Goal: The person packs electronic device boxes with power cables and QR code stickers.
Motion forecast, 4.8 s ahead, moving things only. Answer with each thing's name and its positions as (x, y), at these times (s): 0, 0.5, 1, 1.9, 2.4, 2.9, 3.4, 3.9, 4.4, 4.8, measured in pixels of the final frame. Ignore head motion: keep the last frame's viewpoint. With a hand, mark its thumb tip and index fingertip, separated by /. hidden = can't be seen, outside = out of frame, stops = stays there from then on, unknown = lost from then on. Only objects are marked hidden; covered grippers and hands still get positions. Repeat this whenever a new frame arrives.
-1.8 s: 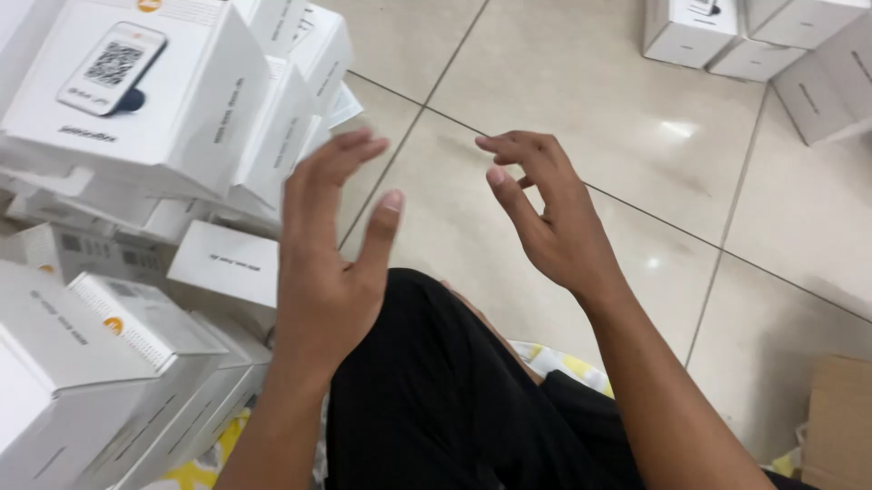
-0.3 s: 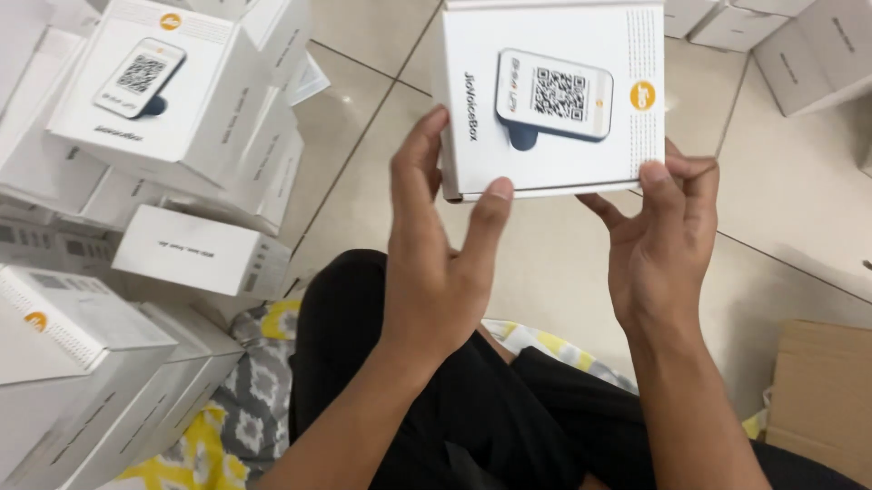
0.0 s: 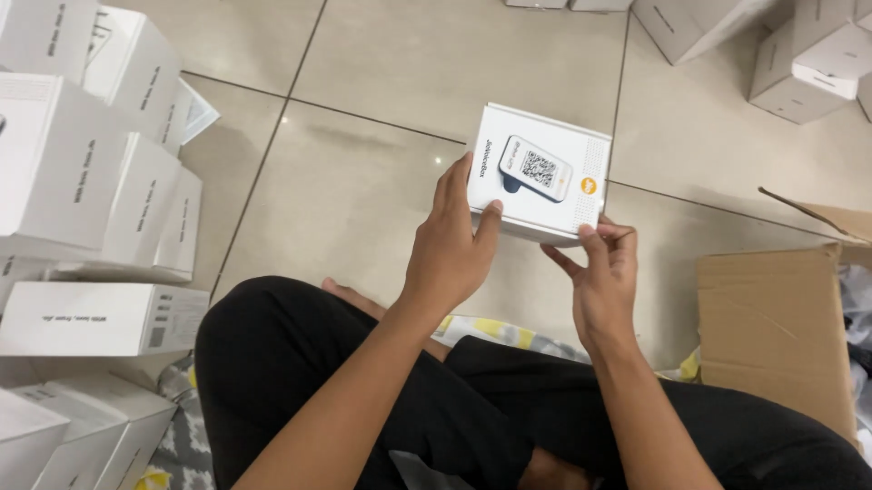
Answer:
white JioVoiceBox box: (540, 171) (542, 217) (548, 199) (559, 210) (557, 215) (557, 217) (560, 221) (568, 235) (580, 236) (560, 249)
left hand: (497, 206)/(465, 154) (503, 237)/(483, 200) (519, 238)/(495, 202) (517, 225)/(502, 217) (512, 202)/(517, 235) (513, 193)/(520, 229) (510, 217)/(496, 238) (509, 255)/(501, 222) (513, 272)/(507, 235) (510, 294)/(498, 254)
right hand: (589, 228)/(595, 230) (573, 251)/(586, 235) (575, 251)/(585, 238) (588, 252)/(585, 254) (558, 284)/(611, 225) (563, 277)/(582, 215) (604, 266)/(599, 248) (672, 226)/(670, 225) (737, 112)/(743, 105) (672, 158)/(723, 145)

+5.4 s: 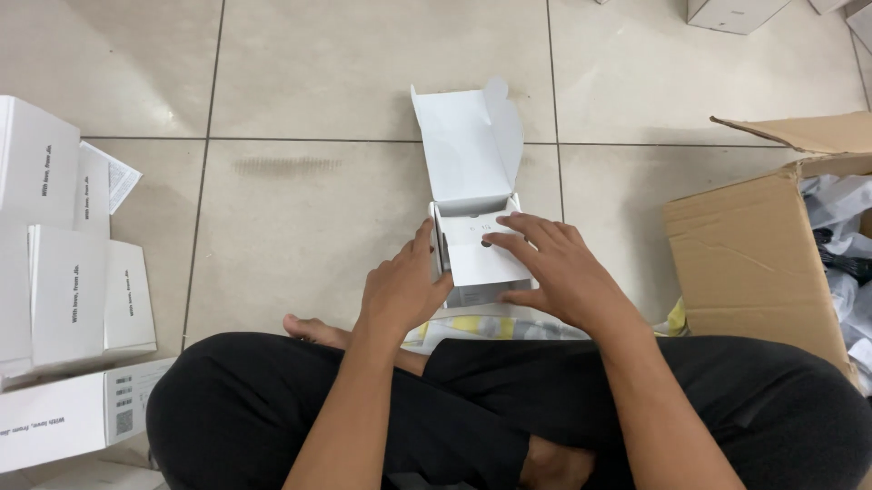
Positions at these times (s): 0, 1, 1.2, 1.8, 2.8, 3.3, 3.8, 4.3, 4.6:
left hand: (454, 277)/(422, 219) (457, 273)/(420, 229) (461, 276)/(420, 228) (461, 262)/(401, 210) (551, 262)/(517, 208) outside (847, 373)/(844, 374) (809, 374)/(815, 363) (838, 380)/(833, 358)
right hand: (503, 301)/(489, 237) (504, 206)/(485, 199) (496, 224)/(481, 195) (519, 233)/(548, 181) (677, 298)/(677, 254) outside outside (806, 396)/(817, 386) (822, 390)/(825, 389)

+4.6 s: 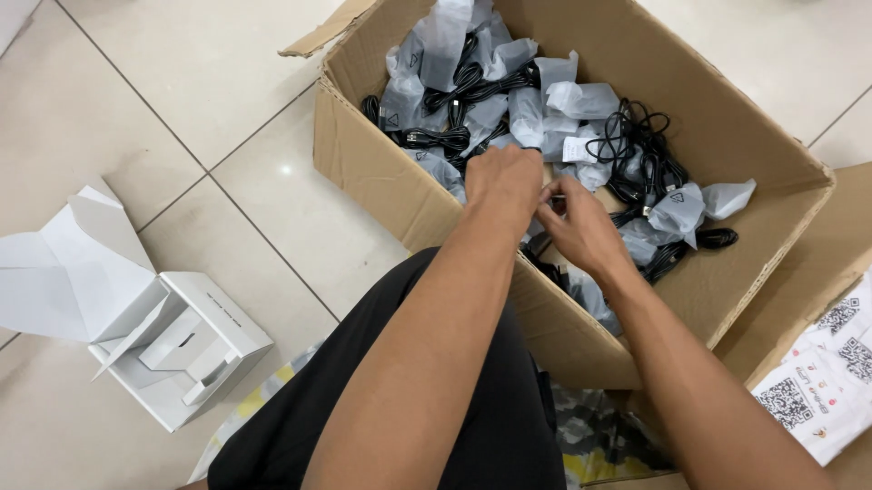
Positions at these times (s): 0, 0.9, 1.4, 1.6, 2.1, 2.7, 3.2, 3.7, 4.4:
white JioVoiceBox box: (166, 335) (166, 335) (166, 335) (166, 335) (166, 335) (166, 335) (166, 335) (166, 335) (109, 337)
coiled black cable: hidden (462, 144) (120, 365) (170, 345) (171, 342) (194, 341) (200, 342) (192, 347) (134, 380)
power adapter in translucent wrap: hidden (548, 122) (108, 316) (65, 334) (87, 346) (85, 367) (128, 357) (119, 360) (115, 366)
left hand: (534, 194)/(525, 177) (457, 181)/(443, 128) (120, 389)/(110, 363) (167, 370)/(164, 351) (192, 351)/(189, 354) (196, 361)/(196, 341) (207, 367)/(215, 363) (197, 371)/(201, 364) (69, 402)/(49, 384)
right hand: (537, 208)/(547, 201) (546, 132)/(555, 96) (113, 322)/(115, 259) (71, 348)/(67, 301) (91, 361)/(86, 323) (108, 363)/(93, 339) (162, 347)/(149, 344) (171, 355)/(143, 357) (129, 341)/(77, 320)

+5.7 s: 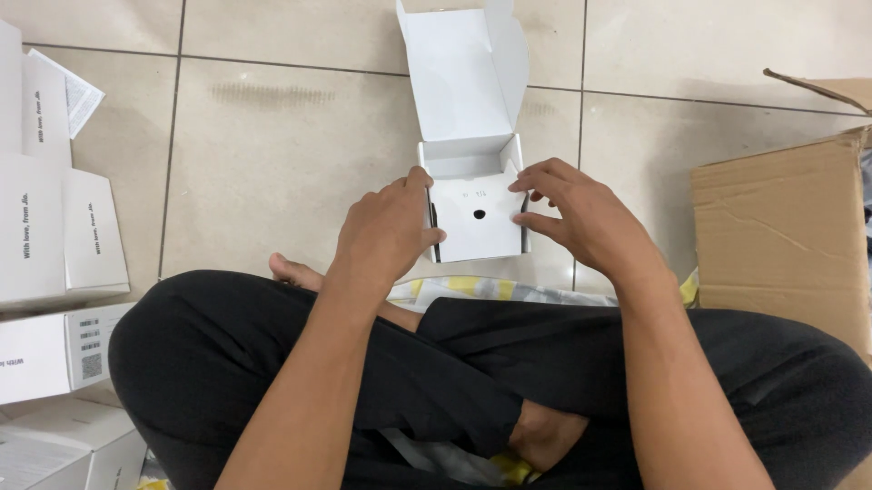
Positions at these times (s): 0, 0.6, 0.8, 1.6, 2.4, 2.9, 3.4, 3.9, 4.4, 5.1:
white JioVoiceBox box: (474, 191) (482, 204) (483, 202) (483, 214) (476, 207) (478, 205) (475, 201) (477, 201) (474, 208) (474, 208)
left hand: (438, 240)/(419, 189) (433, 257)/(437, 183) (431, 257)/(438, 180) (416, 270)/(441, 175) (417, 275)/(433, 176) (425, 269)/(423, 162) (432, 274)/(428, 172) (427, 257)/(432, 177) (521, 219)/(509, 191) outside
right hand: (513, 223)/(515, 190) (481, 273)/(488, 219) (476, 274)/(487, 219) (476, 281)/(486, 235) (473, 264)/(472, 201) (477, 231)/(471, 181) (490, 213)/(458, 177) (491, 222)/(467, 173) (572, 269)/(603, 204) outside

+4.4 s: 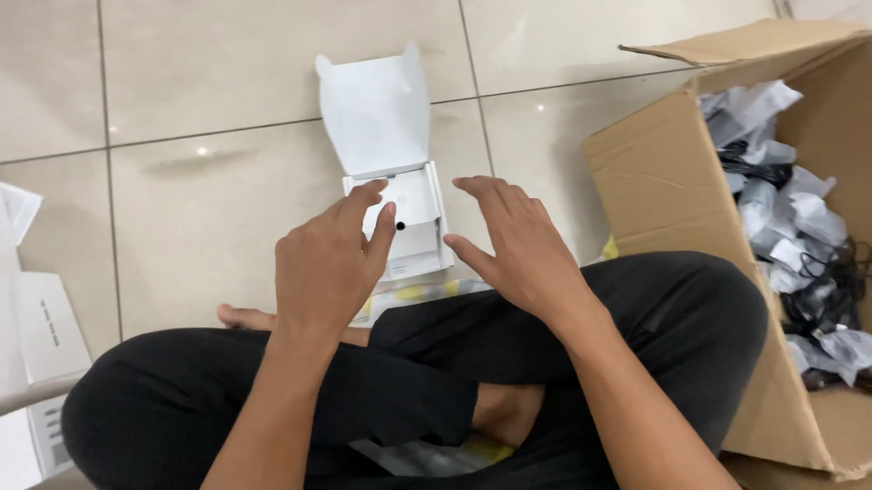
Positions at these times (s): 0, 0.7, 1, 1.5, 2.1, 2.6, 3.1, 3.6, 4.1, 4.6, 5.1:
QR code sticker packet: hidden hidden outside outside outside outside (492, 386) (374, 264) (354, 246) (352, 243) (330, 235)
left hand: (392, 209)/(380, 188) outside outside outside outside (739, 438)/(713, 386) (412, 280)/(413, 251) (347, 251)/(348, 219) (360, 262)/(352, 228) (358, 280)/(351, 224) (349, 194)/(299, 158)
right hand: (450, 242)/(461, 183) outside outside outside outside (789, 468)/(773, 432) (556, 344)/(541, 312) (439, 283)/(444, 250) (396, 301)/(407, 247) (407, 248)/(406, 199) (422, 158)/(439, 143)

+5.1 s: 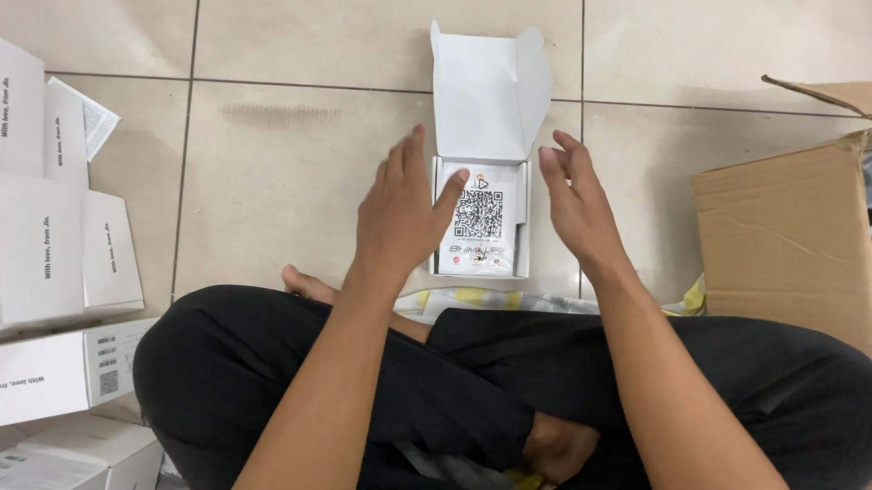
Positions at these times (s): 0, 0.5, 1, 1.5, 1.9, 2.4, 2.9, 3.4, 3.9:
white JioVoiceBox box: (481, 201) (481, 195) (494, 217) (505, 206) (503, 180) (500, 179) (507, 167) (522, 171) (515, 190)
left hand: (464, 174)/(416, 128) (401, 101)/(425, 105) (445, 130)/(462, 146) (488, 183)/(455, 153) (478, 205)/(429, 190) (479, 206)/(454, 246) (478, 193)/(450, 187) (469, 159)/(459, 174) (487, 206)/(466, 148)
right hand: (546, 152)/(555, 137) (578, 134)/(538, 139) (648, 133)/(554, 133) (549, 192)/(551, 158) (523, 216)/(551, 219) (518, 217)/(533, 250) (534, 206)/(550, 192) (628, 153)/(584, 183) (548, 199)/(584, 137)

